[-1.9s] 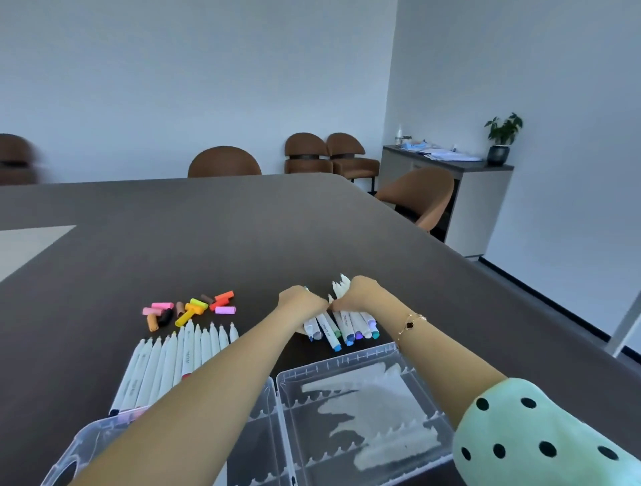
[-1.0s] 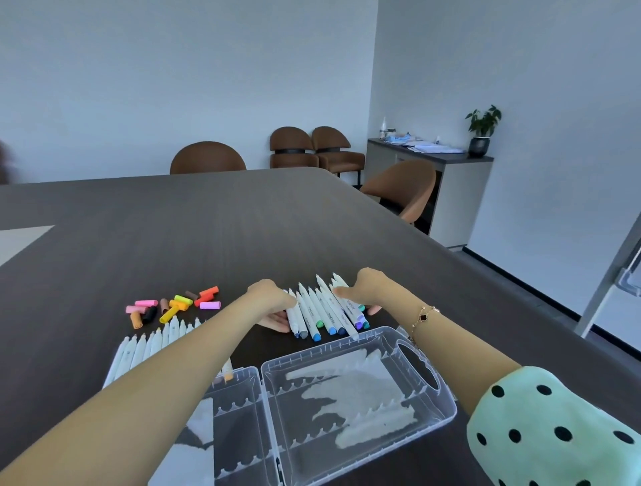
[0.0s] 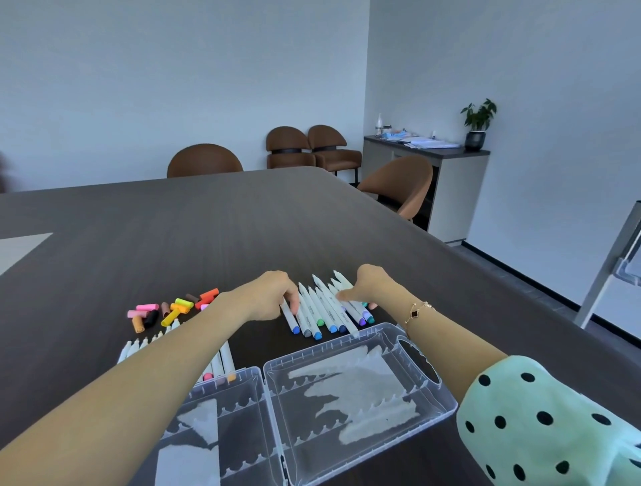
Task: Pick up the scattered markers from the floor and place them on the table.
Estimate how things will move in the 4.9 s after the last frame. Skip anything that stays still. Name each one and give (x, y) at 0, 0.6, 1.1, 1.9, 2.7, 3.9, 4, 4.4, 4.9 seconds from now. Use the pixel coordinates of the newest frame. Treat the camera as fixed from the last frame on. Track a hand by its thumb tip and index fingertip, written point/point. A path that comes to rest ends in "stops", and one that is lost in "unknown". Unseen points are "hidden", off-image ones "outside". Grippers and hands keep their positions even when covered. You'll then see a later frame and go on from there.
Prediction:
bunch of white markers with cool-colored ends: (330, 307) (330, 306) (339, 304) (340, 304) (341, 314) (322, 310) (322, 310) (322, 310) hidden
left hand: (278, 306)/(293, 312) (309, 295)/(292, 294) (328, 294)/(315, 268) (344, 319)/(350, 305) (337, 332)/(343, 315) (361, 324)/(362, 297) (406, 333)/(408, 301) outside outside
right hand: (339, 290)/(355, 288) (336, 283)/(368, 302) (348, 293)/(376, 307) (366, 312)/(353, 307) (402, 326)/(390, 330) (449, 329)/(440, 312) (514, 347)/(501, 324) outside outside

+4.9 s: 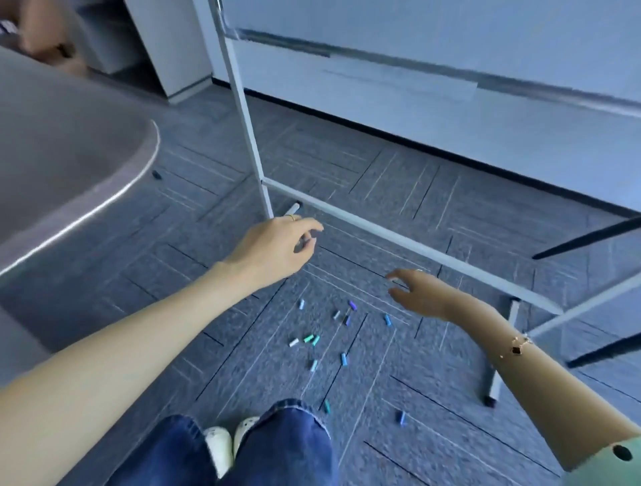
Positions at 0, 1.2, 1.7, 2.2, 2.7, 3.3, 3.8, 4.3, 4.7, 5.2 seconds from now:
mint marker cap: (316, 341) (316, 341) (316, 341) (316, 341) (316, 341) (316, 341) (316, 341) (312, 329) (310, 319) (302, 299)
bright blue marker cap: (388, 320) (388, 320) (388, 320) (388, 320) (388, 320) (388, 320) (388, 320) (388, 320) (389, 320) (375, 315)
left hand: (312, 238)/(322, 226) (299, 347)/(301, 334) (304, 344)/(304, 334) (299, 348)/(300, 340) (305, 350)/(308, 345) (317, 364)/(315, 358) (311, 336)/(309, 337) (310, 341)/(313, 331) (311, 319)/(309, 322) (304, 298)/(297, 299)
right hand: (388, 288)/(385, 275) (322, 406)/(322, 382) (332, 393)/(326, 385) (392, 385)/(401, 386) (406, 415)/(414, 411) (358, 353)/(354, 350) (336, 349)/(343, 357) (374, 320)/(376, 325) (386, 322)/(396, 321) (345, 318)/(352, 314)

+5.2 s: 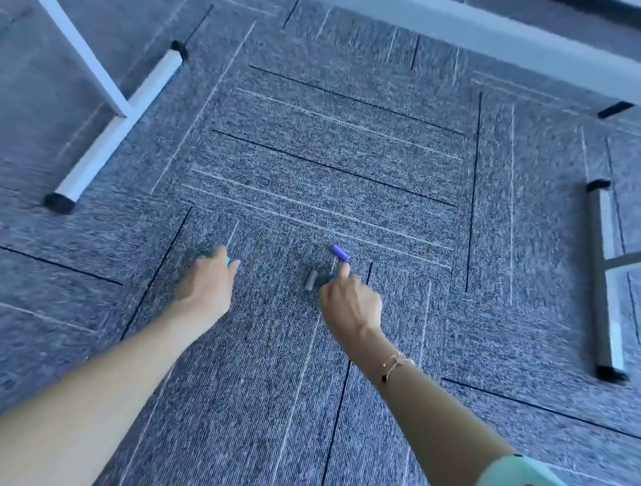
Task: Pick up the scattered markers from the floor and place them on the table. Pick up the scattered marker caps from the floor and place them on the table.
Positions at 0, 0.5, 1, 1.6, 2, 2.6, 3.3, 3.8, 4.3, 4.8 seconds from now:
mint marker cap: (228, 261) hidden hidden (287, 303) (288, 303) (280, 307) (401, 165) hidden hidden hidden
bright blue marker cap: (386, 259) (358, 254) (329, 248) (334, 238) (322, 229) (301, 275) (481, 216) hidden hidden hidden
purple marker cap: (340, 253) (340, 253) (336, 250) (332, 247) (308, 261) hidden hidden hidden hidden hidden
left hand: (232, 257)/(216, 262) (264, 261)/(262, 276) (306, 276)/(305, 268) (274, 303)/(274, 291) (281, 301)/(275, 291) (282, 307)/(274, 304) (404, 170)/(368, 217) unknown
right hand: (331, 280)/(343, 267) (345, 272)/(346, 259) (345, 258)/(344, 231) (347, 255)/(347, 227) (333, 240)/(328, 229) (315, 278)/(319, 270) (505, 211)/(466, 244) unknown

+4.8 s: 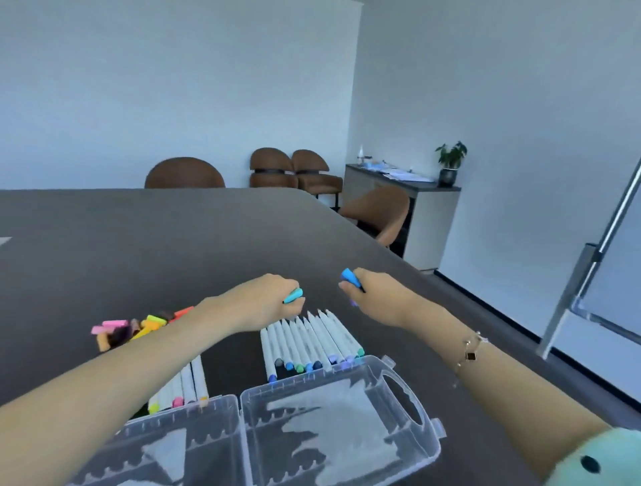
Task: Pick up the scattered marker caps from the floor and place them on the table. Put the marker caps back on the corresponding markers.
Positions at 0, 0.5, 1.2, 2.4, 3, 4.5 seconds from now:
mint marker cap: (292, 296) (287, 291) (282, 297) hidden hidden (280, 301)
bright blue marker cap: (352, 278) (309, 282) (303, 308) (307, 304) stops
purple marker cap: (354, 302) (313, 296) hidden hidden (293, 298) (293, 298)
white marker with black end: hidden hidden hidden (75, 406) (72, 404) (59, 360)
black marker cap: hidden (119, 335) (119, 335) (119, 335) (119, 335) (92, 319)
left hand: (303, 299)/(284, 309) (293, 292)/(282, 299) (295, 296)/(304, 292) (98, 353)/(109, 343) (86, 372)/(67, 384) (65, 353)/(69, 362)
right hand: (341, 281)/(353, 295) (303, 284)/(312, 291) (297, 296)/(296, 288) (185, 320)/(183, 323) (177, 301)/(171, 306) (92, 309)/(90, 310)

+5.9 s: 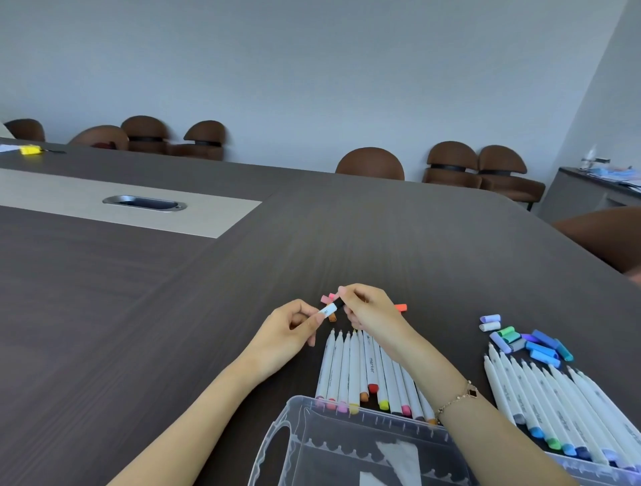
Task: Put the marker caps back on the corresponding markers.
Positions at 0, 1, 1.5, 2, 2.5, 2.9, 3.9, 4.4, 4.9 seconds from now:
white marker with black end: (317, 319) hidden hidden hidden (290, 364) (290, 364) (290, 364) hidden hidden
black marker cap: (339, 303) (310, 326) (310, 326) (310, 326) (310, 326) (310, 326) hidden hidden hidden
white marker with salmon pink end: (325, 368) (326, 354) (322, 337) (312, 321) (301, 305) (306, 310) (330, 321) (330, 326) (333, 313)
salmon pink marker cap: (327, 300) (327, 300) (327, 300) (327, 300) (328, 301) (333, 300) (368, 305) (364, 305) (353, 297)
left hand: (323, 311)/(325, 320) (328, 358)/(316, 361) (321, 346)/(305, 355) (313, 325)/(308, 343) (291, 309)/(297, 325) (292, 313)/(296, 329) (311, 310)/(308, 332) (326, 326)/(319, 334) (322, 317)/(312, 316)
right hand: (340, 287)/(331, 299) (399, 284)/(389, 288) (362, 301)/(367, 298) (345, 295)/(342, 305) (323, 300)/(326, 301) (329, 297)/(337, 299) (368, 301)/(362, 306) (365, 300)/(356, 311) (352, 293)/(344, 302)

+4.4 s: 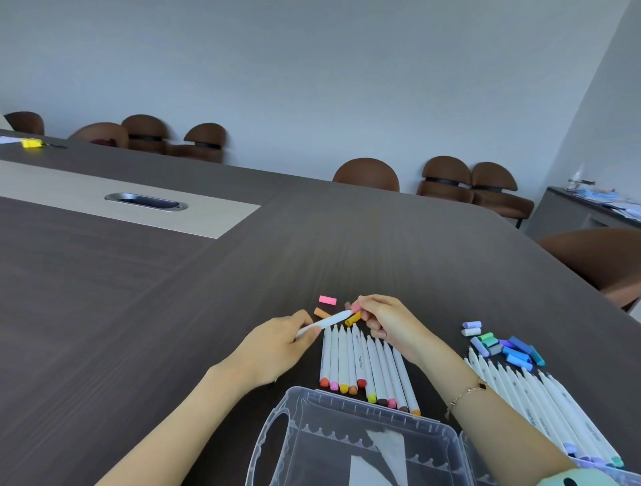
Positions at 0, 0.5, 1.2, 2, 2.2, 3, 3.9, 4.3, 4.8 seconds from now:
white marker with salmon pink end: (324, 324) (327, 311) hidden hidden hidden hidden hidden (275, 342) (275, 342)
salmon pink marker cap: (356, 307) (346, 298) (321, 305) (294, 312) stops
white marker with red-orange end: (325, 357) (325, 357) (325, 357) (323, 328) (324, 327) (343, 341) (307, 335) hidden hidden
red-orange marker cap: (391, 311) (391, 311) (391, 311) (388, 312) (388, 312) (368, 313) (322, 309) (325, 319) (325, 319)
left hand: (320, 323)/(313, 331) (316, 314)/(307, 314) (331, 326)/(314, 331) (328, 327)/(312, 335) (327, 327)/(312, 337) (345, 344)/(332, 347) (321, 324)/(299, 341) (346, 341)/(324, 354) (340, 344)/(319, 357)
right hand: (356, 302)/(348, 312) (345, 295)/(337, 302) (384, 306)/(377, 298) (389, 309)/(387, 307) (390, 310)/(387, 308) (364, 298)/(360, 310) (355, 278)/(353, 288) (400, 303)/(389, 305) (386, 318)/(387, 321)

